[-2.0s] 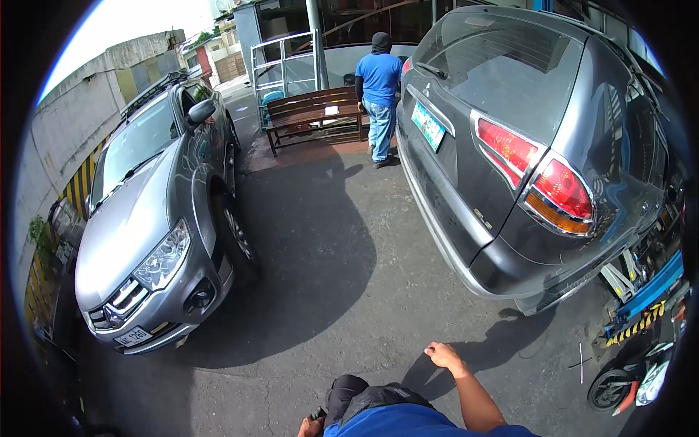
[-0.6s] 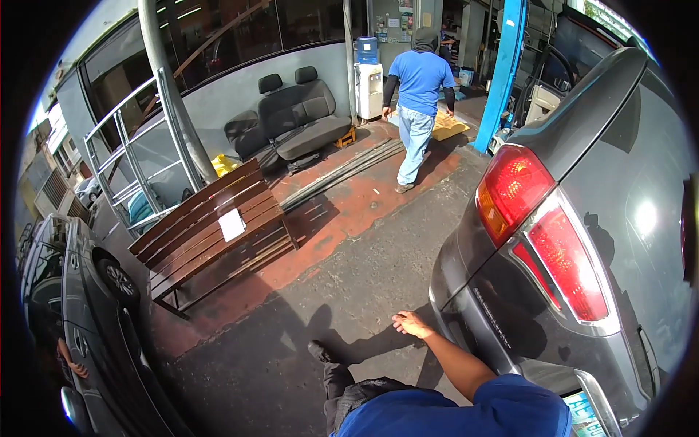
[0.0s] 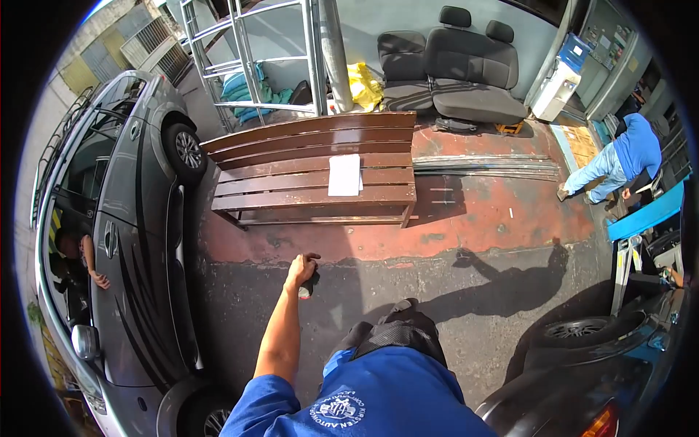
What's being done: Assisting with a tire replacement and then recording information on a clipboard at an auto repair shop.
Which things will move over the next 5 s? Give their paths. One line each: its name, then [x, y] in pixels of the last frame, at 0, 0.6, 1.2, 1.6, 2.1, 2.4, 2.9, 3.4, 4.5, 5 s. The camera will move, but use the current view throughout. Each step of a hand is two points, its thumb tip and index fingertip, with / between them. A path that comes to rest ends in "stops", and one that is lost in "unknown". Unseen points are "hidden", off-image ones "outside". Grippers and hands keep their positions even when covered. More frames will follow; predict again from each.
brown clipboard with printed form: [344, 175] [344, 175] [361, 179] [375, 173] [343, 200] [314, 193] [324, 179] [321, 184] stops
blue clipboard with lined forms: hidden hidden [354, 192] [354, 192] [354, 192] [351, 196] [368, 190] [382, 183] [236, 257] [229, 271]
silver ballpoint pen: hidden hidden hidden [357, 190] [357, 190] [352, 194] [369, 188] [380, 182] hidden hidden
dark work gloves: [308, 283] [334, 219] [344, 230] [354, 224] [340, 249] [315, 238] [338, 219] hidden hidden hidden
left hand: [315, 261]/[320, 258] [333, 202]/[324, 205] [358, 208]/[348, 206] [371, 206]/[370, 206] [336, 235]/[333, 238] [313, 221]/[311, 223] [325, 212]/[316, 215] [343, 183]/[337, 190] [249, 286]/[250, 296] [259, 299]/[269, 305]
right hand: [439, 364]/[438, 362] [492, 304]/[489, 311] [470, 214]/[470, 224] [469, 238]/[470, 248] [394, 214]/[393, 218] [361, 197]/[370, 193] [373, 193]/[378, 194] [390, 172]/[387, 170] [237, 267]/[219, 272] [238, 288]/[236, 293]

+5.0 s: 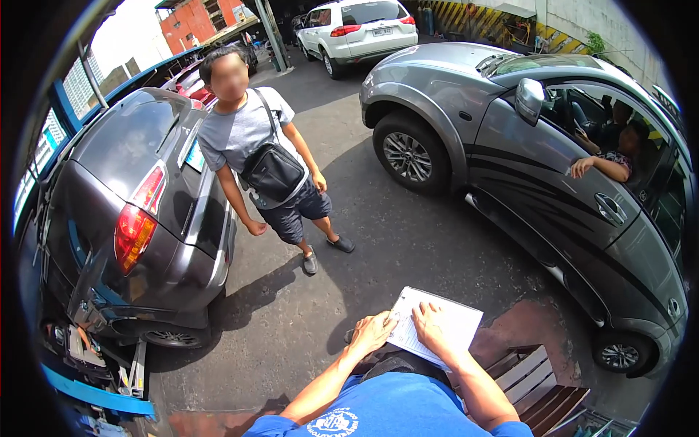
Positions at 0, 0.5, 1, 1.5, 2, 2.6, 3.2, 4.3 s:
blue clipboard with lined forms: [433, 328] [407, 317] [455, 348] [440, 360] [430, 370] [467, 338] [472, 336] [343, 341]
silver ballpoint pen: hidden [453, 264] [473, 311] hidden hidden hidden hidden [376, 257]
left hand: [395, 319]/[390, 318] [367, 317]/[361, 318] [423, 331]/[418, 317] [404, 320]/[394, 306] [407, 341]/[402, 323] [425, 331]/[420, 317] [429, 341]/[418, 330] [344, 360]/[349, 357]
right hand: [418, 318]/[420, 311] [462, 275]/[463, 267] [462, 313]/[465, 309] [444, 332]/[452, 321] [430, 336]/[439, 321] [453, 310]/[454, 298] [442, 322]/[439, 301] [366, 270]/[366, 272]

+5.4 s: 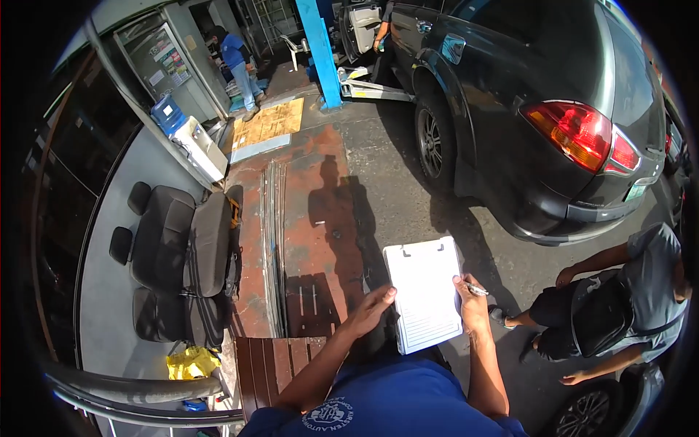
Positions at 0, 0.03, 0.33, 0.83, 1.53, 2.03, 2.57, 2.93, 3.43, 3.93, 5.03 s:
blue clipboard with lined forms: [425, 293] [426, 288] [434, 259] [372, 218] [314, 155] [276, 120] [265, 86] [267, 79] [257, 72] [259, 51] [274, 32]
silver ballpoint pen: [473, 287] [474, 282] [482, 258] [440, 209] [430, 245] [325, 72] [309, 62] [295, 54] [277, 47] [285, 40] [281, 30]
dark work gloves: hidden hidden hidden hidden hidden [270, 134] [257, 95] [262, 84] [256, 76] [254, 55] [265, 35]
left hand: [399, 293]/[406, 293] [395, 285]/[403, 286] [401, 257]/[408, 260] [352, 224]/[361, 226] [298, 159]/[304, 162] [265, 122]/[270, 127] [255, 88]/[258, 91] [259, 81]/[261, 83] [253, 73]/[255, 76] [255, 52]/[256, 53] [270, 32]/[271, 33]
right hand: [460, 281]/[456, 287] [460, 274]/[456, 281] [463, 245]/[460, 255] [430, 192]/[423, 202] [414, 243]/[414, 248] [323, 71]/[318, 77] [304, 64]/[305, 65] [295, 54]/[295, 56] [276, 48]/[276, 46] [282, 41]/[284, 41] [280, 29]/[282, 30]

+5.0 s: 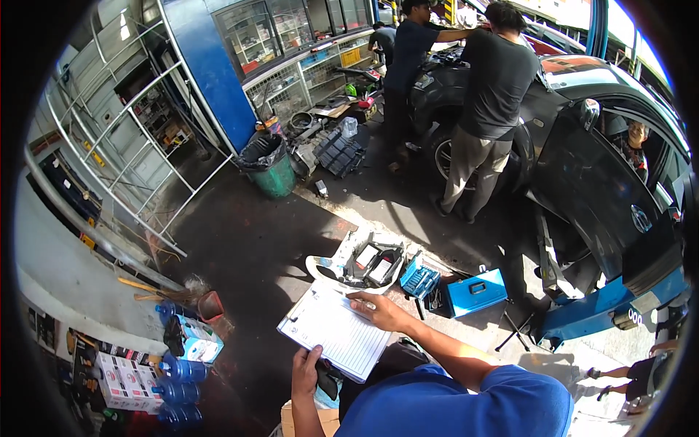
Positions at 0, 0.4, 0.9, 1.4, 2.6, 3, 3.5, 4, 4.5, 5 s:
blue clipboard with lined forms: [335, 330] [329, 287] [335, 291] [328, 284] [326, 258] [326, 256] [325, 260] [329, 262] [326, 257] [326, 265]
silver ballpoint pen: [362, 302] [359, 276] [360, 295] [351, 307] [321, 274] [318, 264] [323, 262] [321, 258] [319, 254] [320, 262]
dark work gloves: [328, 379] [299, 320] [306, 304] [296, 290] hidden hidden hidden hidden hidden hidden
left hand: [319, 346]/[323, 343] [308, 292]/[314, 293] [317, 289]/[320, 293] [313, 281]/[322, 286] [301, 267]/[316, 272] [303, 267]/[321, 269] [303, 270]/[321, 273] [304, 271]/[317, 276] [303, 265]/[318, 270] [305, 273]/[320, 280]
right hand: [355, 305]/[353, 297] [350, 274]/[354, 267] [355, 290]/[361, 288] [350, 295]/[361, 294] [308, 254]/[318, 251] [304, 246]/[315, 245] [302, 242]/[307, 249] [300, 241]/[309, 244] [299, 239]/[307, 241] [301, 247]/[307, 249]

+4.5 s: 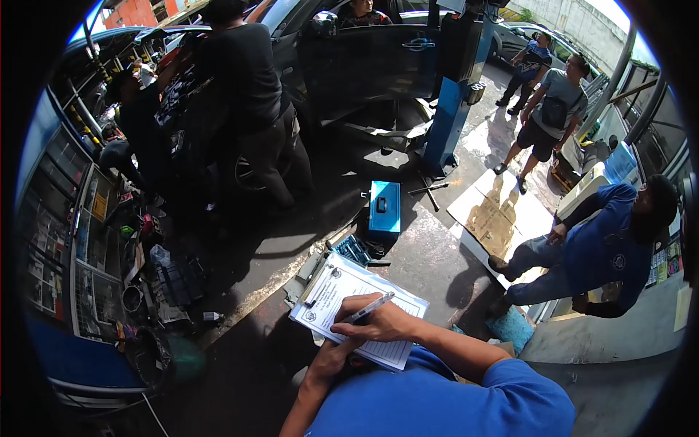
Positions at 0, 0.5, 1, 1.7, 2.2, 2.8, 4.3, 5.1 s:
silver ballpoint pen: [366, 310] [376, 311] [370, 314] [367, 315] [365, 316] [368, 313] [383, 307] [383, 310]
left hand: [361, 337]/[368, 323] [370, 338]/[378, 326] [363, 344]/[370, 331] [361, 345]/[366, 331] [357, 341]/[362, 326] [357, 340]/[362, 325] [367, 343]/[375, 329] [366, 345]/[380, 338]
right hand: [340, 330]/[341, 322] [347, 331]/[350, 326] [342, 333]/[345, 326] [340, 333]/[341, 325] [339, 333]/[340, 323] [340, 332]/[344, 328] [350, 324]/[356, 328] [351, 324]/[356, 327]

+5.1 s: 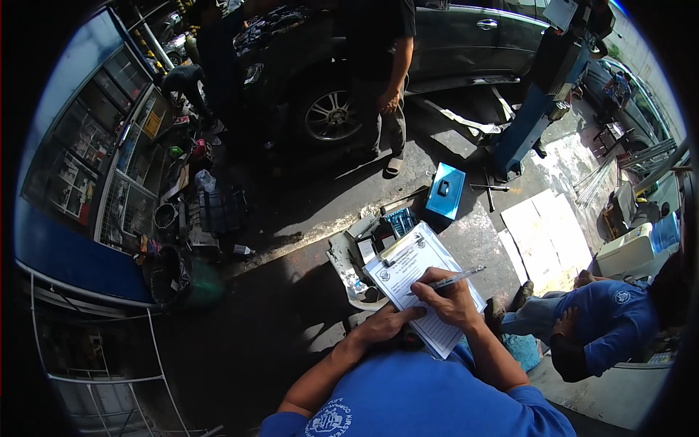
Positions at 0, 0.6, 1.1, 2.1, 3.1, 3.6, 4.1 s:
silver ballpoint pen: [450, 281] [447, 282] [449, 292] stops
right hand: [416, 287]/[418, 292] [416, 287]/[417, 293] [415, 300]/[421, 301] stops

